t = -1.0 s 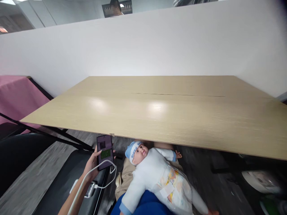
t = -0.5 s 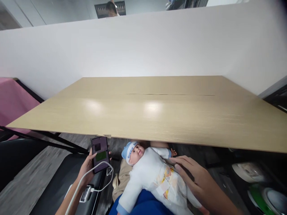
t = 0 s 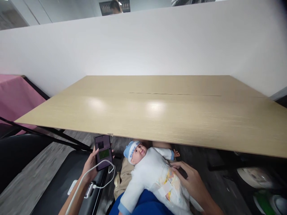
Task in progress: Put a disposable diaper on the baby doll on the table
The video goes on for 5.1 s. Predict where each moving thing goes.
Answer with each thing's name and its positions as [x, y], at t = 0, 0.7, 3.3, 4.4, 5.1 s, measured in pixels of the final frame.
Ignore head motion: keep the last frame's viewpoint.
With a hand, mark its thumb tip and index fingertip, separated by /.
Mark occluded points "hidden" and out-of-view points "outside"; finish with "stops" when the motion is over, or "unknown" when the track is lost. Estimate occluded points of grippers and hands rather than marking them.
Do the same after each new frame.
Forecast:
white disposable diaper: [173, 188] [172, 188] [182, 193] [182, 196] [182, 196]
left hand: [103, 151]/[103, 141] [102, 151]/[103, 141] [100, 149]/[102, 142] [97, 150]/[102, 143] [97, 148]/[102, 142]
right hand: [174, 169]/[170, 167] [160, 178]/[166, 179] [189, 201]/[188, 205] [187, 196]/[187, 201] [187, 196]/[186, 200]

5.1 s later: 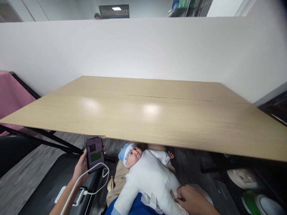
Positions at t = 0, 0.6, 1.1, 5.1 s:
white disposable diaper: [176, 200] [176, 199] [175, 199] [152, 204]
left hand: [91, 151]/[96, 144] [90, 152]/[96, 145] [92, 152]/[96, 144] [88, 145]/[103, 145]

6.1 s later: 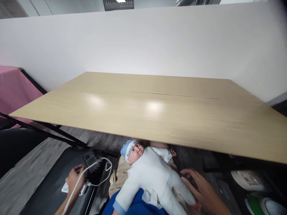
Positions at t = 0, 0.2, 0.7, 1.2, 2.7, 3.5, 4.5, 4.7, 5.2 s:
baby doll in white outfit: [153, 174] [153, 174] [154, 176] [171, 182] [164, 132] [159, 102] [155, 87] stops
left hand: [88, 162]/[87, 167] [106, 186]/[107, 195] [133, 194]/[137, 183] [136, 191]/[145, 173] [137, 127]/[134, 119] [139, 101]/[136, 97] [138, 90]/[134, 83] [136, 94]/[132, 88] [140, 151]/[142, 152]
right hand: [184, 178]/[181, 175] [176, 165]/[169, 154] [166, 157]/[154, 146] [191, 165]/[186, 151] [187, 131]/[189, 127] [178, 103]/[179, 103] [172, 93]/[177, 86] [174, 97]/[177, 92] [183, 144]/[180, 137]

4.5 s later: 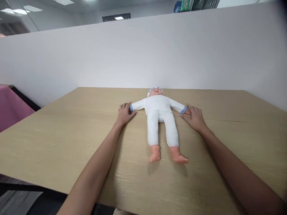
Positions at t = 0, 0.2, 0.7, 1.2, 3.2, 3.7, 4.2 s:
left hand: [136, 112]/[132, 103] [134, 118]/[129, 110] outside outside outside outside outside
right hand: [181, 115]/[186, 105] [185, 121]/[187, 114] outside outside outside outside outside

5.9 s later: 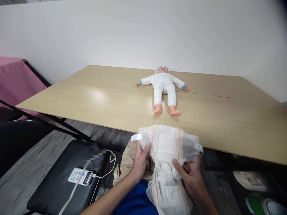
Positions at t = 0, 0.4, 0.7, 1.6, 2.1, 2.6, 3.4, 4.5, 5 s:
baby doll in white outfit: [164, 82] [164, 82] [164, 82] [164, 82] [164, 82] [164, 82] [164, 82] [158, 71] [159, 69]
white disposable diaper: [167, 164] [170, 162] [169, 159] [167, 154] [164, 141] [161, 130] [163, 130] [158, 106] [159, 100]
right hand: [174, 157]/[191, 145] [178, 154]/[195, 142] [177, 149]/[193, 137] [175, 145]/[188, 135] [174, 138]/[187, 136] [186, 131]/[200, 122] [156, 131]/[156, 115] [152, 94]/[151, 90] unknown

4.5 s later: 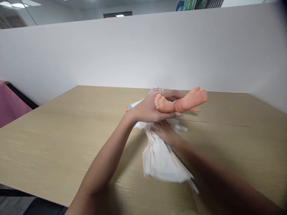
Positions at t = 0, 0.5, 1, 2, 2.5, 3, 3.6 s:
baby doll in white outfit: [158, 106] [158, 106] [164, 116] [164, 120] stops
white disposable diaper: [161, 149] [162, 147] [165, 144] [160, 139] [163, 120] [161, 127] [159, 131]
left hand: [183, 117]/[189, 104] [178, 121]/[185, 110] [158, 149]/[163, 138] [152, 153]/[153, 142] [156, 107]/[156, 107] [155, 111]/[154, 116] [185, 129]/[178, 123]

